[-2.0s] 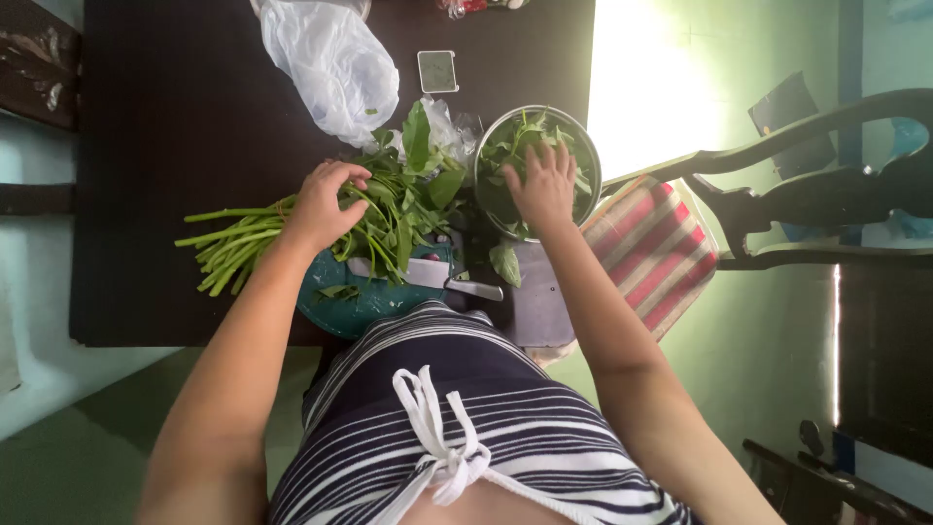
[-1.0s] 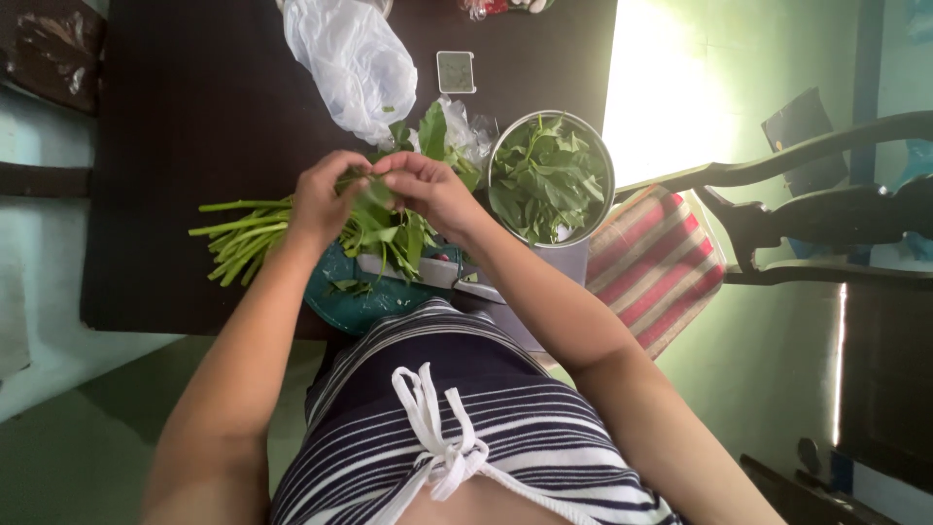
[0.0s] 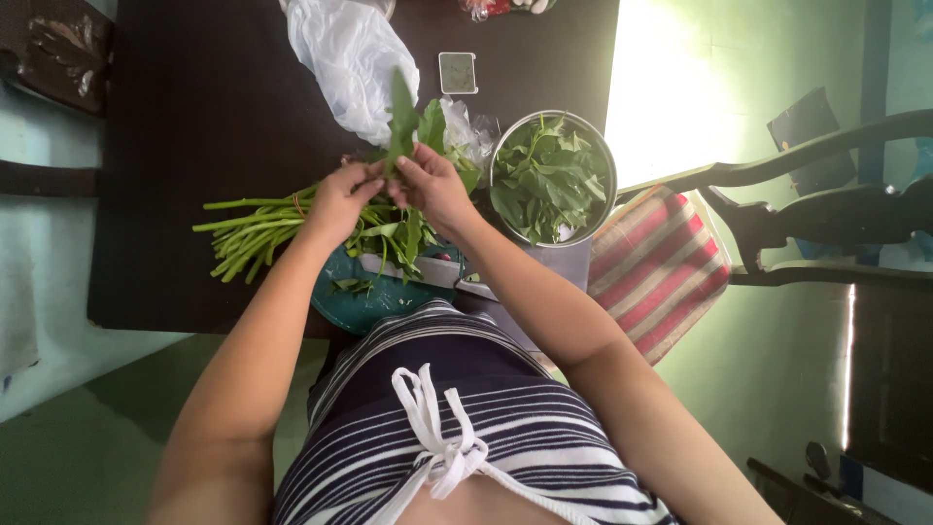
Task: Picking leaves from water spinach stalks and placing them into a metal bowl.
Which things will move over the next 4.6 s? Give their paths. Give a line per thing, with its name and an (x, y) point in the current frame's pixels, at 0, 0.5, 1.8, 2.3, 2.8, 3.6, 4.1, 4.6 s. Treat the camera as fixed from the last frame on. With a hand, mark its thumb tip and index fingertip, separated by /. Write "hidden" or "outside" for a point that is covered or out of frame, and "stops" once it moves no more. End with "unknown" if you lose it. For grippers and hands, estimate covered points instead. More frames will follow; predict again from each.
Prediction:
bunch of water spinach stalks: (347, 222) (348, 220) (356, 222) (346, 226) (353, 229) (364, 210) (384, 214) (376, 215)
long pointed spinach leaf sprig: (401, 124) (392, 129) (552, 166) hidden hidden hidden hidden hidden
left hand: (381, 182)/(388, 170) (384, 203)/(379, 171) (354, 181)/(349, 172) (355, 186)/(349, 175) (366, 191)/(367, 181) (375, 176)/(374, 184) (409, 171)/(411, 159) (364, 201)/(393, 174)
right hand: (402, 159)/(393, 154) (390, 170)/(386, 175) (564, 193)/(571, 163) (380, 199)/(379, 174) (375, 189)/(372, 186) (383, 197)/(382, 211) (584, 174)/(588, 156) (489, 216)/(483, 207)

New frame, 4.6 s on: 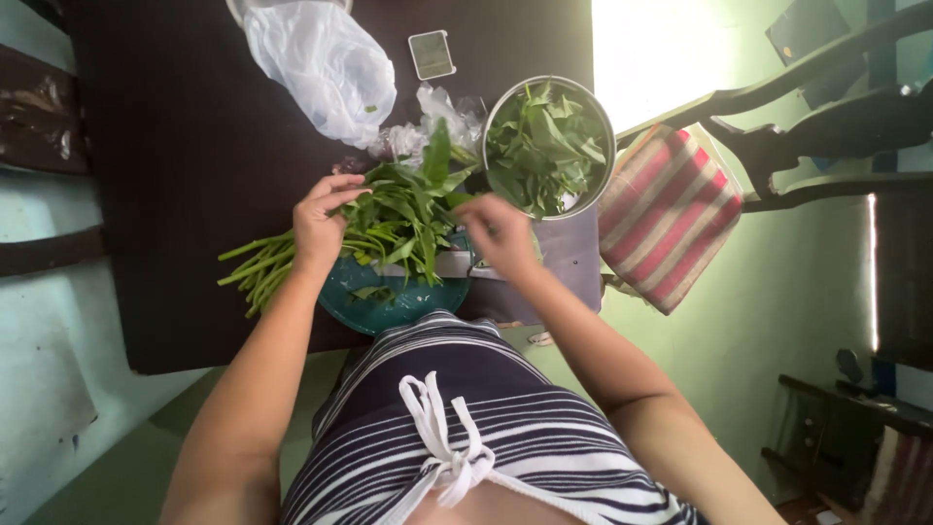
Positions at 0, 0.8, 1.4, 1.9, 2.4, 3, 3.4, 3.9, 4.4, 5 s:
bunch of water spinach stalks: (354, 233) (374, 238) (376, 260) (362, 282) (364, 265) (353, 246) (376, 234) stops
small handful of dark spinach leaves: hidden hidden hidden hidden (421, 258) (410, 204) (414, 221) (417, 225) (422, 221) (422, 240)
left hand: (341, 221)/(364, 189) (389, 183)/(392, 171) (381, 203)/(383, 201) (390, 207)/(394, 205) (387, 207)/(389, 206) (414, 230)/(406, 191) (408, 207)/(394, 210) (431, 229)/(426, 221) (437, 227)/(427, 222) (433, 244)/(429, 237)
right hand: (469, 218)/(460, 210) (457, 257)/(466, 264) (471, 255)/(478, 262) (416, 219)/(416, 204) (407, 209)/(406, 207) (455, 189)/(439, 188) (443, 219)/(440, 203) (435, 240)/(436, 233) (449, 238)/(447, 236) (503, 251)/(510, 235)

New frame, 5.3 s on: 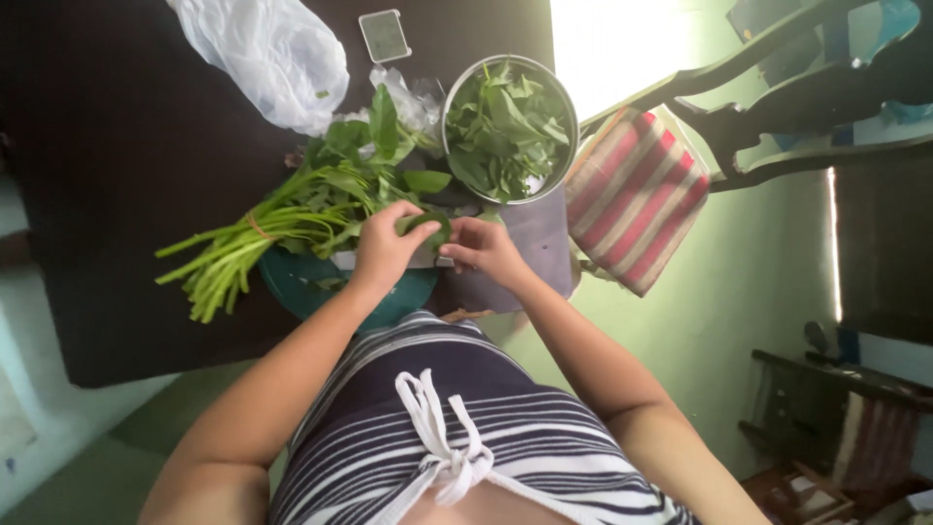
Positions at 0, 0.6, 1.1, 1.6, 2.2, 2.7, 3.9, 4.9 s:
bunch of water spinach stalks: (302, 206) (266, 220) (281, 235) (263, 246) (282, 247) (288, 253) (288, 252) (272, 253)
small handful of dark spinach leaves: (426, 227) (525, 137) hidden hidden hidden hidden hidden hidden
left hand: (435, 226)/(421, 219) (334, 173)/(334, 170) (330, 178)/(331, 176) (339, 180)/(343, 175) (345, 180)/(346, 176) (348, 182)/(346, 173) (337, 178)/(333, 175) (316, 169)/(315, 168)
right hand: (450, 245)/(451, 239) (508, 161)/(530, 147) (384, 150)/(350, 116) (356, 182)/(342, 166) (377, 155)/(381, 145) (363, 188)/(362, 171) (353, 171)/(370, 162) (438, 160)/(448, 137)

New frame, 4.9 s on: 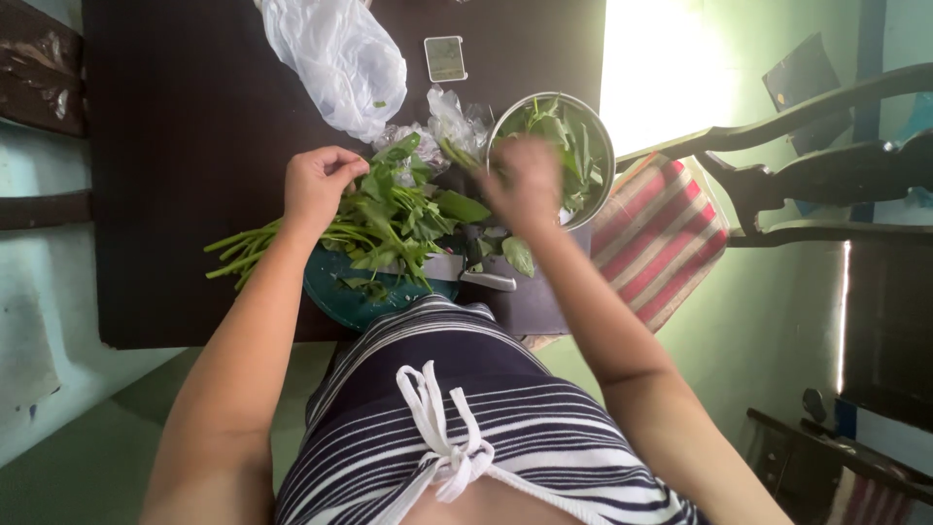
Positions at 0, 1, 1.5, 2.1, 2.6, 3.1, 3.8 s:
bunch of water spinach stalks: (350, 229) (349, 232) (354, 224) (365, 226) stops
left hand: (365, 165)/(364, 165) (366, 201)/(357, 186) (344, 177)/(346, 169) (368, 169)/(366, 174) (363, 168)/(371, 172) (358, 167)/(368, 168) (371, 172)/(370, 173)
right hand: (481, 173)/(493, 153) (385, 177)/(380, 182) (440, 183)/(443, 167) (432, 189)/(432, 177) (430, 166)/(424, 157) (413, 175)/(421, 158) (417, 170)/(415, 171)

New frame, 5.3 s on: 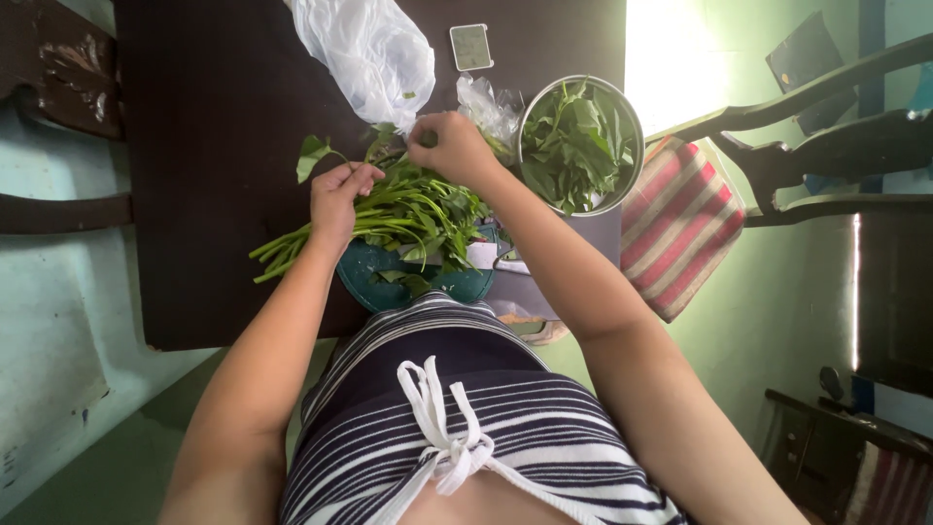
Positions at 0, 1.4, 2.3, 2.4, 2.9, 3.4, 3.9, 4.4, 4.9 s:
handful of broad spinach leaves: (426, 139) (425, 130) (494, 120) (522, 124) (590, 125) (589, 127) hidden hidden hidden
left hand: (368, 167)/(380, 177) (379, 174)/(386, 176) (374, 170)/(377, 171) (373, 168)/(378, 169) (358, 163)/(375, 172) (360, 165)/(377, 176) (358, 165)/(374, 174) (354, 158)/(370, 164) (356, 189)/(339, 159)
right hand: (411, 155)/(415, 149) (419, 140)/(416, 138) (471, 115)/(470, 115) (506, 124)/(509, 120) (576, 139)/(608, 120) (591, 130)/(604, 118) (464, 182)/(464, 171) (433, 174)/(437, 164) (408, 174)/(414, 175)

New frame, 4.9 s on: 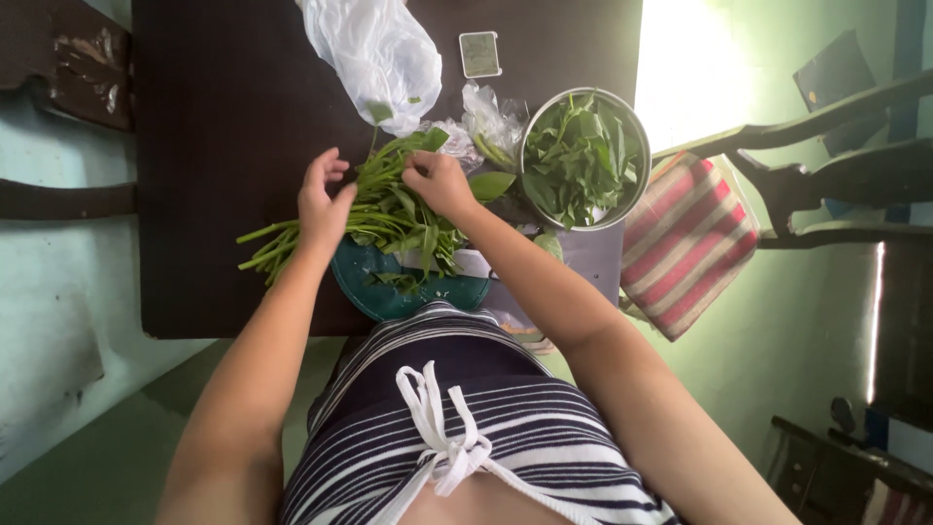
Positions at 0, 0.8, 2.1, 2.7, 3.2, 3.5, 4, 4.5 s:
small green spinach sprig: hidden (399, 191) (493, 203) (607, 159) hidden hidden hidden hidden
spinach sprig with two large leaves: hidden hidden hidden hidden hidden (317, 208) (368, 167) (402, 151)
left hand: (356, 184)/(340, 154) (391, 204)/(392, 180) (387, 201)/(381, 186) (372, 208)/(380, 182) (387, 199)/(390, 200) (372, 189)/(381, 187) (366, 198)/(359, 210) (394, 206)/(387, 202)
right hand: (407, 172)/(413, 173) (408, 191)/(399, 195) (536, 184)/(527, 185) (617, 158)/(640, 145) (546, 173)/(557, 159) (510, 190)/(514, 175) (442, 229)/(432, 217) (415, 198)/(402, 181)

